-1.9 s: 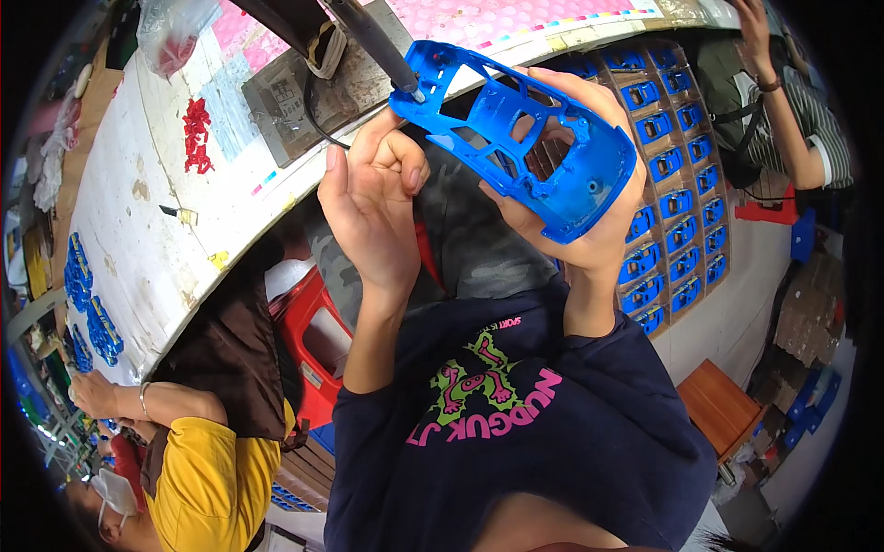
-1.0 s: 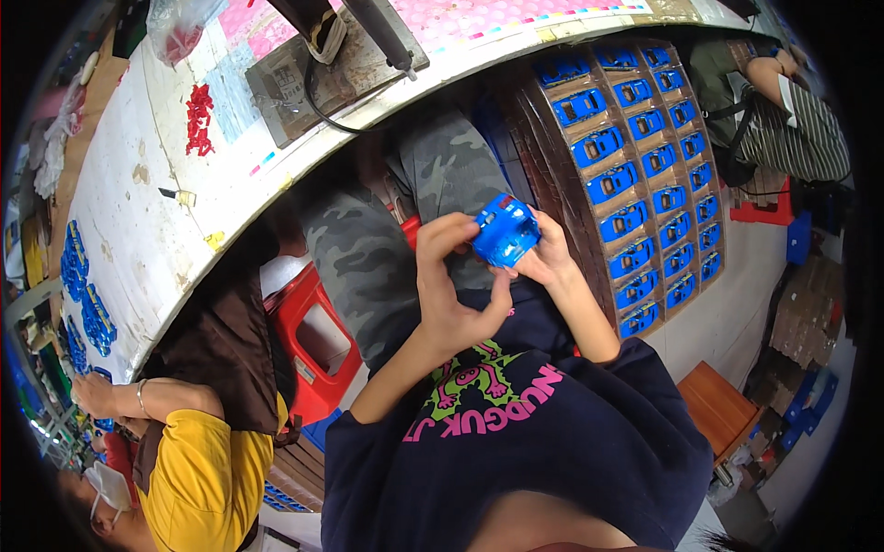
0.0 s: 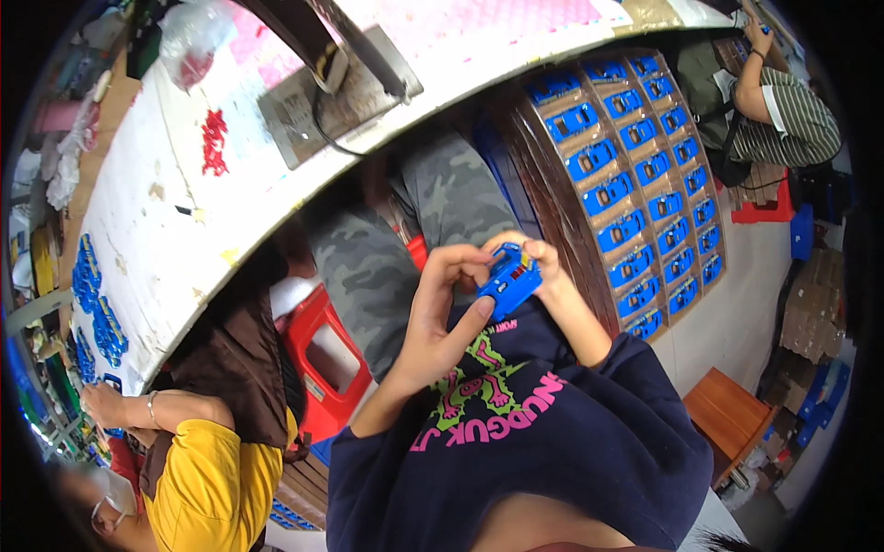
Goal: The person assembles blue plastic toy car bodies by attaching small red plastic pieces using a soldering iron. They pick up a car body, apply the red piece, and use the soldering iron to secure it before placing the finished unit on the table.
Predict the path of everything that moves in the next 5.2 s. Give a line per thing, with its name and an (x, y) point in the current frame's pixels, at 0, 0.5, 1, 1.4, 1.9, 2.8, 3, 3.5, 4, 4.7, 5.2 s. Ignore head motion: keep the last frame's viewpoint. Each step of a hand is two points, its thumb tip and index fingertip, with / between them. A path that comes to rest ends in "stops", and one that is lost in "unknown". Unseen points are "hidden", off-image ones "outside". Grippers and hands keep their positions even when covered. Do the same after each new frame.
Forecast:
blue toy car body: (508, 282) (371, 313) (141, 236) (146, 248) stops
blue toy car body: hidden outside outside outside outside outside outside (656, 118) (468, 295) (451, 269) (437, 272)
small red plastic piece: hidden hidden hidden hidden hidden (208, 209) (213, 220) (289, 277) (363, 252) (360, 252) (381, 274)
left hand: (494, 311)/(486, 257) (356, 348)/(368, 269) (155, 227)/(134, 244) (199, 138)/(195, 131) (181, 128)/(179, 127) (209, 216)/(203, 212) (217, 228)/(209, 225) (290, 283)/(256, 290) (367, 263)/(335, 251) (363, 262)/(338, 250) (383, 282)/(354, 272)
right hand: (530, 244)/(474, 256) (477, 260)/(441, 294) outside outside outside outside outside (710, 144)/(646, 103) (495, 316)/(483, 281) (474, 277)/(455, 243) (447, 292)/(441, 251)

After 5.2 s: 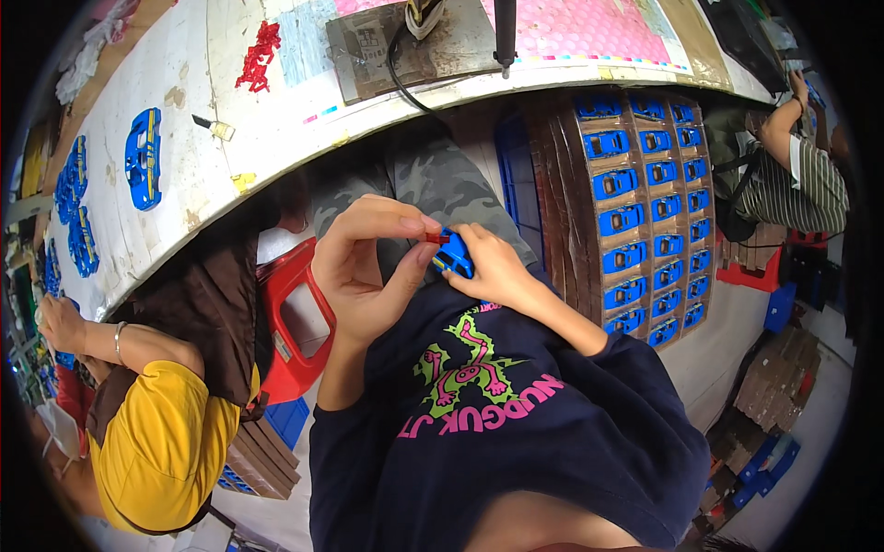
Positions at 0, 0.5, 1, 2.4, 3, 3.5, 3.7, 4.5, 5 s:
blue toy car body: (450, 254) (521, 313) (526, 323) (572, 335) (565, 323) (556, 308) (549, 305) (552, 300) (549, 308)
small red plastic piece: (435, 237) (473, 292) (493, 306) (548, 349) (539, 330) (531, 313) (514, 307) (521, 296) (516, 309)
left hand: (430, 247)/(410, 228) (455, 300)/(457, 286) (457, 315)/(475, 300) (532, 371)/(544, 343) (522, 357)/(544, 326) (536, 347)/(562, 327) (522, 354)/(552, 340) (474, 337)/(459, 325) (495, 328)/(509, 276)
right hand: (454, 276)/(458, 234) (584, 337)/(477, 275) (588, 357)/(482, 282) (615, 337)/(524, 306) (616, 331)/(524, 292) (605, 335)/(513, 276) (604, 330)/(516, 269) (606, 324)/(528, 261) (602, 331)/(515, 270)

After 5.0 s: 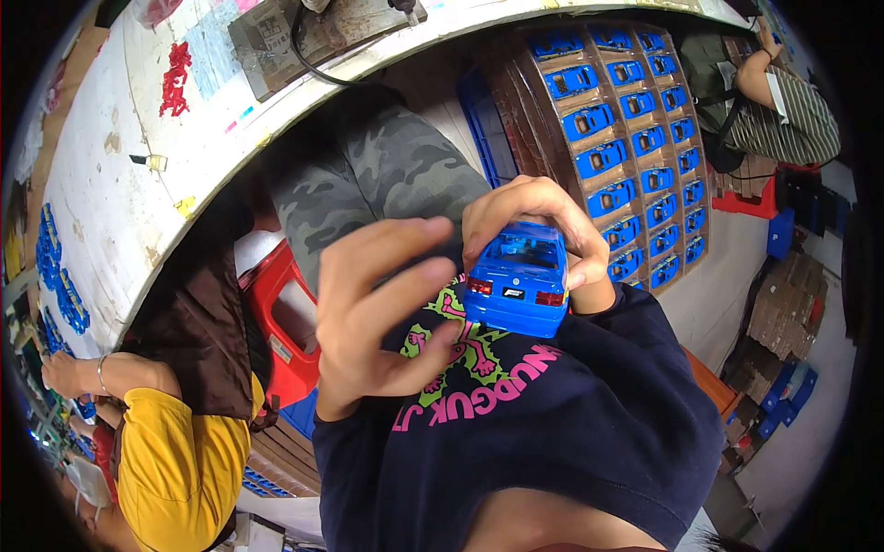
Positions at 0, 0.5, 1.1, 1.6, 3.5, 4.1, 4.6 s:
blue toy car body: (518, 279) (504, 222) (467, 114) (485, 23) (510, 26) stops
left hand: (456, 313)/(447, 260) (462, 241)/(446, 191) (400, 133)/(391, 129) (358, 80)/(393, 53) (342, 63)/(400, 31) unknown
right hand: (586, 296)/(470, 242) (563, 210)/(452, 189) (502, 162)/(506, 88) (482, 72)/(531, 4) unknown

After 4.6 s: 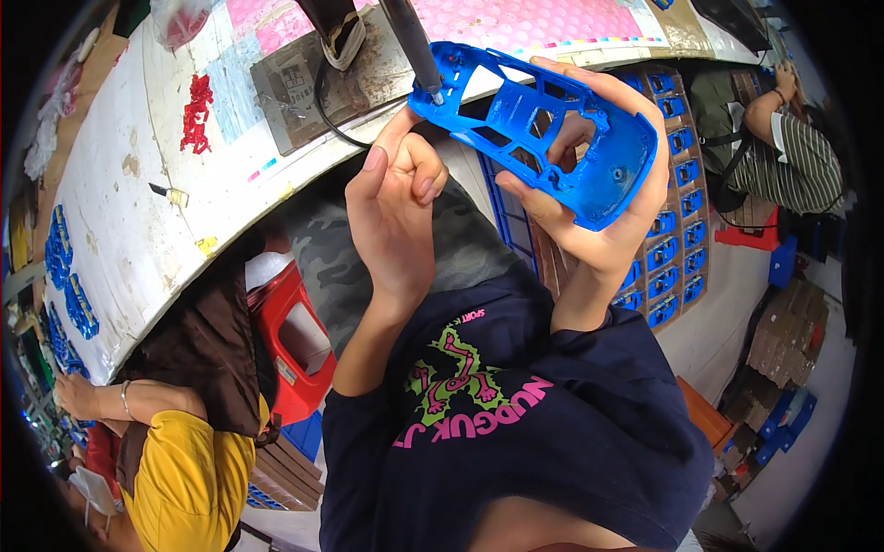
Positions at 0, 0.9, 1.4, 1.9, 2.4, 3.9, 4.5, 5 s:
blue toy car body: (533, 130) (441, 287) (98, 263) (115, 192) (114, 223) stops
blue toy car body: (663, 3) (663, 3) outside outside outside (445, 392) (440, 403) (434, 401)
left hand: (368, 144)/(424, 100) (407, 298)/(405, 251) (74, 285)/(84, 231) (125, 182)/(103, 196) (178, 125)/(168, 107) (344, 351)/(337, 333) (413, 380)/(402, 362) (418, 405)/(427, 341)
right hand: (500, 179)/(584, 74) (468, 303)/(481, 265) outside outside outside (453, 420)/(437, 349) (439, 405)/(451, 362) (451, 406)/(453, 362)

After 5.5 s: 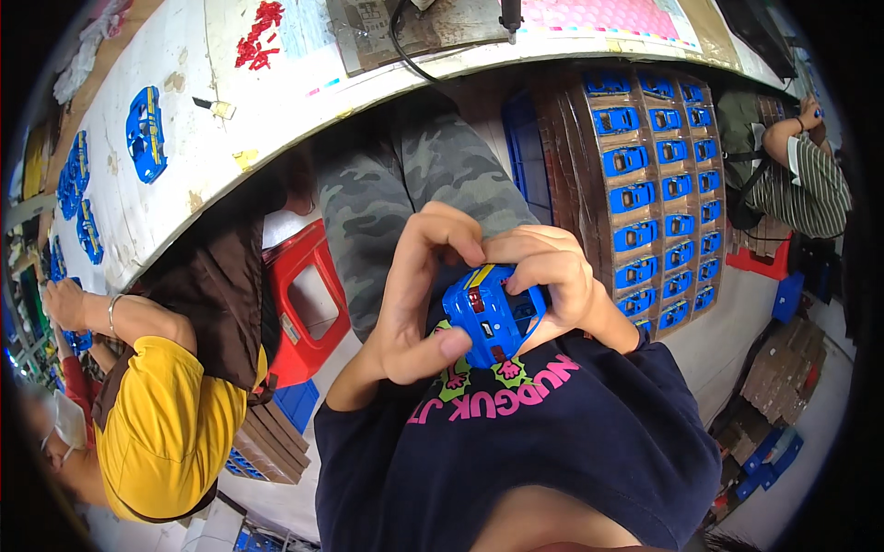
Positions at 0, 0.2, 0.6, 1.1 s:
blue toy car body: (493, 313) (505, 319) (522, 316) (532, 216)
small red plastic piece: (475, 301) (487, 302) (504, 300) hidden
left hand: (469, 342)/(468, 252) (496, 362)/(470, 276) (498, 332)/(500, 290) (485, 195)/(465, 178)
right hand: (487, 346)/(509, 277) (500, 363)/(515, 278) (523, 371)/(516, 270) (614, 187)/(517, 171)

